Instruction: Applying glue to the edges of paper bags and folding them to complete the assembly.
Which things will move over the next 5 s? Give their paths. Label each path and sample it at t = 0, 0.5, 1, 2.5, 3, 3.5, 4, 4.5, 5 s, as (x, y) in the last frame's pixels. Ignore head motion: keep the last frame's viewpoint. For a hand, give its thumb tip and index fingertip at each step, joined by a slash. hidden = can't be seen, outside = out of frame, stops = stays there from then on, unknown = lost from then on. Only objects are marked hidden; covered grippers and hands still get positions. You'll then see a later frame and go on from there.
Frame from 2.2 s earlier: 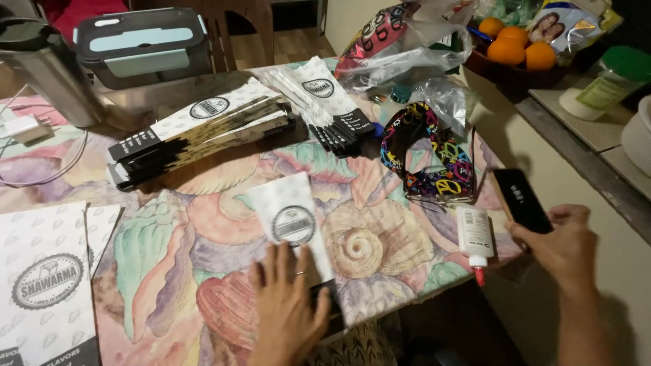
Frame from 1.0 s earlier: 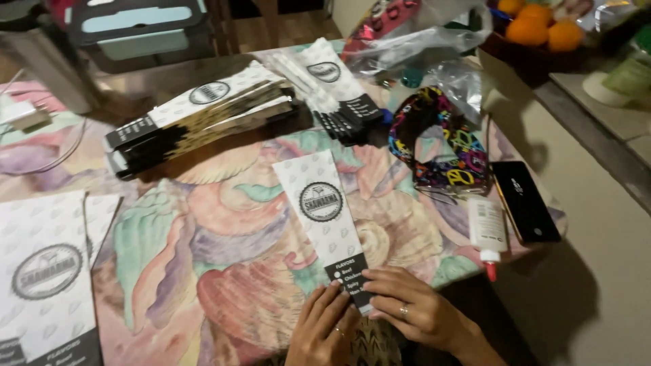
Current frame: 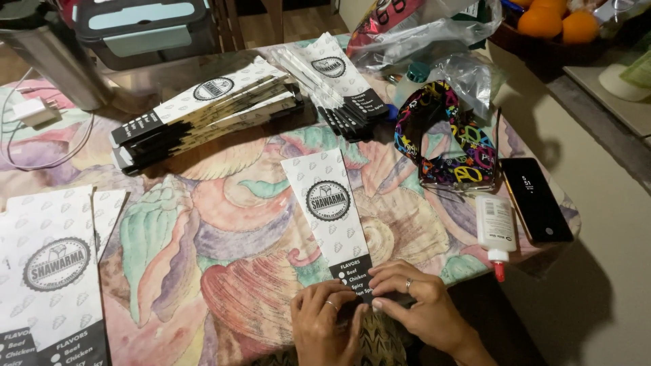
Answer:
shawarma paper bag: (335, 225) (331, 226) (397, 210) (396, 210) (396, 210) (396, 210) (396, 210) (403, 212) (406, 215)
shawarma paper bag: hidden hidden (119, 273) (300, 244) (294, 251) (309, 238) (319, 240) (364, 224) (367, 226)
left hand: (364, 303)/(355, 297) (302, 331)/(302, 304) (175, 313)/(167, 307) (317, 310)/(317, 315) (318, 308)/(315, 319) (321, 318)/(323, 310) (333, 339)/(340, 290) (388, 308)/(388, 276) (386, 312)/(389, 276)
right hand: (371, 299)/(373, 297) (356, 303)/(346, 283) (425, 273)/(410, 258) unknown

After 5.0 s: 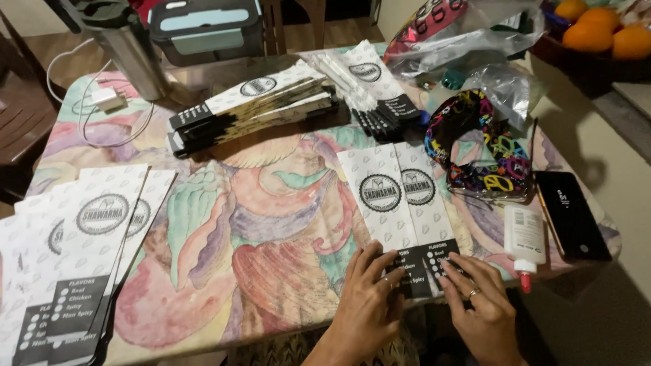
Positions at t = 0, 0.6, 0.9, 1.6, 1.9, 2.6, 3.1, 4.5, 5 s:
shawarma paper bag: (94, 244) (94, 244) (94, 244) (188, 226) (304, 219) (306, 228) (301, 237) (345, 224) (344, 225)
left hand: (400, 303)/(406, 269) (400, 304)/(404, 270) (401, 302)/(401, 270) (182, 296)/(181, 279) (304, 303)/(301, 294) (308, 325)/(311, 311) (312, 332)/(311, 316) (352, 318)/(356, 277) (330, 318)/(340, 283)
right hand: (440, 278)/(442, 260) (438, 278)/(440, 263) (446, 275)/(442, 265) (379, 287)/(376, 270) (349, 292)/(335, 284) (348, 316)/(333, 305) (330, 327)/(324, 314) (404, 300)/(401, 277) (406, 297)/(399, 282)

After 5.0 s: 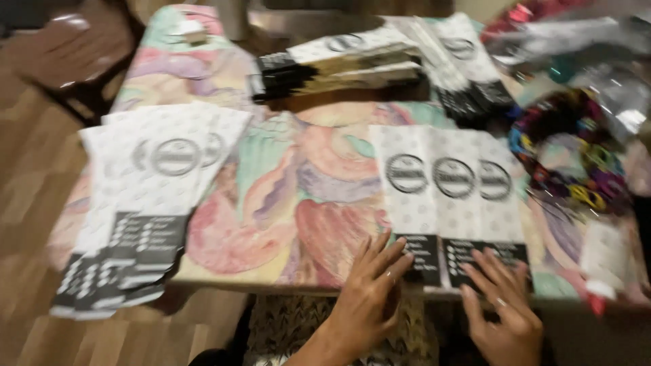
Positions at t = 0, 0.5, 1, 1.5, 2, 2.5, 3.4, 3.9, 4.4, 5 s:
shawarma paper bag: (168, 186) (240, 193) (334, 201) (345, 202) (346, 202) (357, 203) (364, 202) stops
shawarma paper bag: hidden hidden (185, 175) (185, 175) (185, 175) (185, 175) (196, 178) (321, 189) (319, 196) (315, 198)
shawarma paper bag: hidden (143, 182) (143, 182) (143, 182) (143, 182) (143, 182) (161, 191) (291, 196) (265, 188) (262, 187)
left hand: (387, 286)/(408, 255) (228, 262)/(233, 218) (332, 282)/(340, 272) (340, 288)/(337, 278) (338, 279)/(340, 269) (346, 288)/(362, 260) (196, 259)/(197, 206) (325, 260)/(318, 229) (265, 255)/(270, 227) (316, 284)/(315, 275)
right hand: (467, 284)/(464, 268) (439, 273)/(439, 255) (359, 296)/(358, 268) (356, 295)/(354, 279) (358, 285)/(359, 275) (416, 281)/(415, 263) (373, 282)/(369, 262) (374, 284)/(370, 261) (330, 294)/(326, 265) (331, 290)/(327, 276)

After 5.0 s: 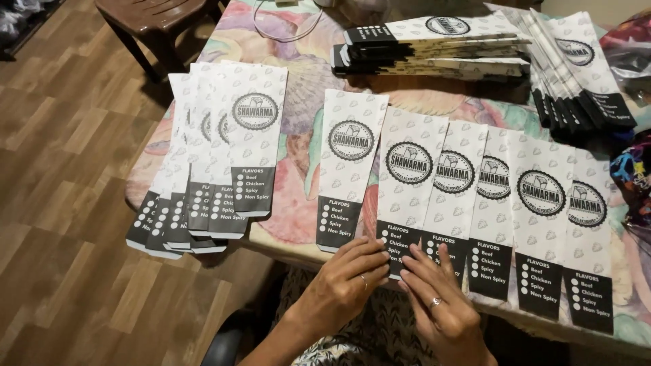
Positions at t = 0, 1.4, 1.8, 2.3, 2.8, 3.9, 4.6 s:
shawarma paper bag: (347, 168) (360, 178) (356, 182) stops
shawarma paper bag: (253, 139) (253, 139) (253, 139) (253, 139) (255, 147) (320, 173) (319, 176)
left hand: (388, 279)/(389, 270) (343, 270)/(340, 245) (336, 269)/(336, 259) (332, 258)/(340, 250) (293, 226)/(279, 201) (297, 261)/(299, 249) (285, 257)/(299, 238)
right hand: (398, 288)/(401, 273) (379, 277)/(380, 258) (351, 275)/(353, 265) (357, 269)/(358, 262) (364, 276)/(349, 252) (317, 269)/(315, 253) (323, 260)/(322, 250)

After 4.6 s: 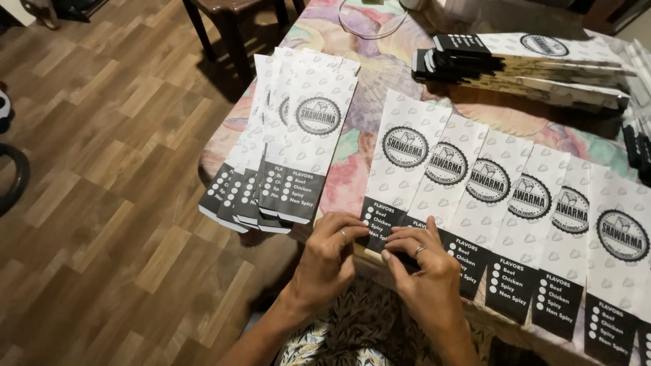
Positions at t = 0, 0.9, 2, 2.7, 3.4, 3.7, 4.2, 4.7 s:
shawarma paper bag: (309, 143) (273, 120) (347, 156) (355, 159) stops
fanned stack of shawarma paper bags: (277, 142) (261, 118) stops
left hand: (348, 246)/(366, 230) (271, 159)/(247, 136) (344, 207)/(354, 183) (336, 242)/(334, 228) (330, 226)/(327, 217) (313, 223)/(332, 208) (264, 151)/(247, 139) (261, 147)/(253, 149)
right hand: (383, 257)/(385, 246) (381, 256)/(379, 236) (378, 260)/(377, 233) (352, 254)/(355, 236) (340, 235)/(343, 227) (345, 236)/(347, 223) (341, 240)/(341, 224) (341, 240)/(338, 224)

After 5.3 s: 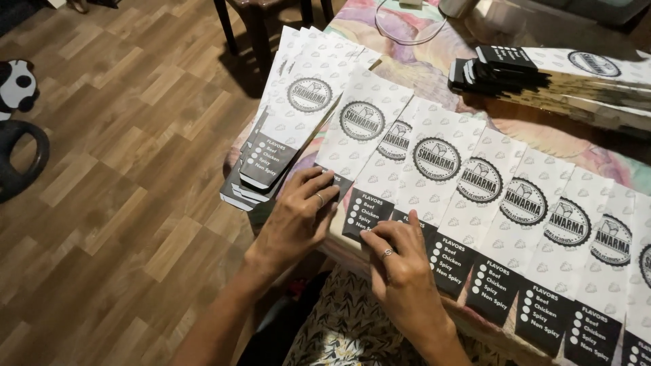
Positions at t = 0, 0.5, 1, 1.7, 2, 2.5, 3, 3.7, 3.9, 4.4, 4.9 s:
shawarma paper bag: (351, 142) (348, 145) (346, 144) (349, 145) (354, 140) (376, 152) stops
left hand: (335, 205)/(338, 183) (298, 224)/(311, 205) (307, 210)/(309, 204) (316, 209)/(311, 203) (305, 209)/(319, 194) (409, 242)/(419, 229) outside outside outside outside outside
right hand: (367, 259)/(365, 229) (314, 233)/(321, 219) (319, 223)/(320, 217) (325, 222)/(330, 218) (335, 223)/(330, 212) outside outside outside outside outside outside

